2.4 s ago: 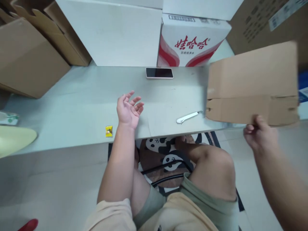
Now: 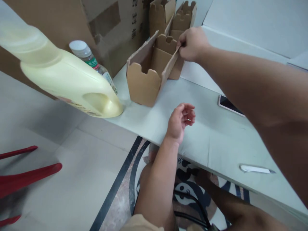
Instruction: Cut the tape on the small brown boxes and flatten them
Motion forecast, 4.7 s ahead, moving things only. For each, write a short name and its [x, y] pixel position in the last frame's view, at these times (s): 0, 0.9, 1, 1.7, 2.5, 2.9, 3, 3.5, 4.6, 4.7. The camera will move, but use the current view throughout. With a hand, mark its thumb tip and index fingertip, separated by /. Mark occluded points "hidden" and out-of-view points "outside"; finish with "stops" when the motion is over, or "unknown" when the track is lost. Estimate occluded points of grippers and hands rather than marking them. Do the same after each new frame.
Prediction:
small brown cardboard box: [179, 46] [272, 72] outside [273, 126] outside outside [305, 146] [301, 151] [297, 128] [298, 129]
small brown cardboard box: [150, 71] [155, 59] [176, 59] [185, 75] stops
left hand: [184, 106]/[194, 110] [229, 133]/[226, 138] [230, 136]/[226, 139] [210, 114]/[211, 116] [260, 128]/[254, 113] [256, 134]/[259, 108] [250, 134]/[254, 107] [256, 135]/[237, 122] unknown
right hand: [182, 50]/[177, 49] [274, 31]/[267, 43] [293, 47]/[286, 51] [265, 124]/[259, 109] outside [300, 182]/outside [306, 180]/[302, 167] outside [274, 167]/[276, 140] [276, 167]/[278, 140]

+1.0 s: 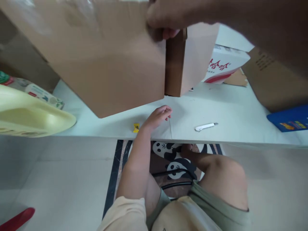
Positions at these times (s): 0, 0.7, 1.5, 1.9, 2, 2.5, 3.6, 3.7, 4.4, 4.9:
small brown cardboard box: [192, 59] [186, 94] [214, 100] [212, 99] [210, 101] [210, 105] [206, 90] [207, 90] [201, 97] [201, 101]
small brown cardboard box: [103, 58] [123, 70] stops
left hand: [172, 110]/[172, 114] [154, 98]/[156, 100] [180, 97]/[179, 88] [186, 103]/[179, 83] [183, 105]/[177, 83] [184, 104]/[173, 99] unknown
right hand: [164, 34]/[162, 37] [180, 94]/[175, 84] [223, 123]/[230, 107] [218, 125]/[226, 109] [220, 123]/[217, 115] [222, 113]/[223, 102] [205, 122]/[206, 103] [206, 121]/[207, 103] [219, 126]/[213, 111] [214, 124]/[210, 112]

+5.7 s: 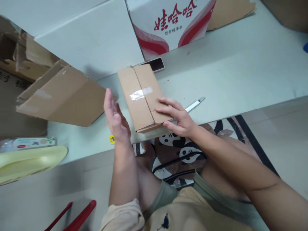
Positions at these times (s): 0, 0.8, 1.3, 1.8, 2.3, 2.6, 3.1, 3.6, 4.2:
small brown cardboard box: [142, 98] [140, 104] [141, 103] [143, 102] [140, 102] [140, 101] [144, 100] [137, 102] [150, 91]
white utility knife: [193, 106] [191, 108] [180, 99] [169, 103] [157, 115] [154, 113] [180, 115] [190, 92] [186, 86]
left hand: [120, 119]/[111, 93] [130, 115]/[136, 103] [132, 115]/[139, 103] [142, 119]/[144, 103] [141, 120]/[145, 103] [141, 119]/[145, 103] [139, 122]/[143, 105] [120, 119]/[122, 109] [120, 110]/[122, 107]
right hand: [163, 124]/[154, 111] [180, 115]/[181, 112] [177, 109]/[179, 103] [172, 111]/[167, 105] [159, 121]/[153, 119] [155, 117]/[152, 116] [182, 126]/[174, 119] [181, 103]/[185, 92] [179, 108]/[173, 95]

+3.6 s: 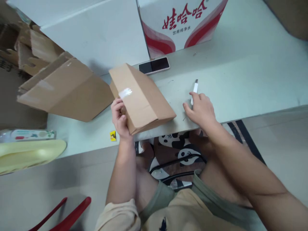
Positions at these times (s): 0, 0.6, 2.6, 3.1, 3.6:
small brown cardboard box: [141, 99] [155, 89] [156, 126] [165, 137] [151, 95]
left hand: [124, 116]/[126, 106] [124, 107]/[126, 104] unknown
right hand: [185, 103]/[189, 93] [183, 108]/[178, 94] [188, 103]/[185, 94] [192, 96]/[195, 102] [203, 84]/[191, 85]

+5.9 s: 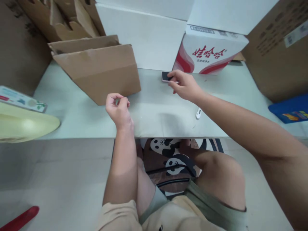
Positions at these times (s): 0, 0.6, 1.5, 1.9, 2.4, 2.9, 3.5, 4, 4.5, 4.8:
small brown cardboard box: [99, 71] [102, 73] [181, 103] [184, 102] [183, 107] [169, 86] [188, 97] [174, 111] [173, 118] [172, 118]
white utility knife: [199, 113] [199, 113] [199, 113] [199, 113] [199, 113] [199, 113] [199, 113] [199, 113] [201, 106] [203, 104]
left hand: [127, 100]/[120, 100] [98, 101]/[92, 102] [164, 96]/[162, 98] [172, 103]/[163, 84] [163, 105]/[166, 95] [148, 95]/[152, 95] [179, 114]/[174, 125] [157, 99]/[151, 85] [159, 100]/[156, 92] [159, 100]/[156, 91]
right hand: [170, 83]/[168, 78] [133, 76]/[132, 72] [208, 116]/[212, 104] [210, 114]/[218, 93] [218, 111]/[208, 98] [207, 116]/[198, 97] [222, 113]/[211, 103] [202, 127]/[193, 122] [197, 114]/[195, 113] [204, 111]/[202, 106]

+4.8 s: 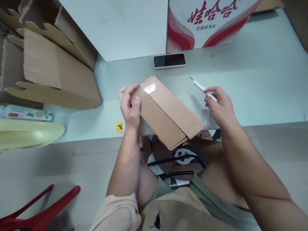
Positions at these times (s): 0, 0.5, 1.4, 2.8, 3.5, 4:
small brown cardboard box: [166, 112] [183, 119] [179, 121] [166, 101] [151, 68] [143, 81]
white utility knife: [205, 90] [230, 120] [194, 112] [246, 84] [212, 92] [211, 97]
left hand: [138, 98]/[138, 86] [157, 102]/[156, 89] [158, 104]/[158, 89] [120, 88]/[127, 91] [124, 90]/[123, 89] [109, 95]/[116, 89]
right hand: [205, 99]/[203, 93] [220, 125]/[213, 117] [192, 119]/[185, 112] [234, 94]/[228, 89] [191, 106]/[189, 98] [172, 112]/[171, 99]

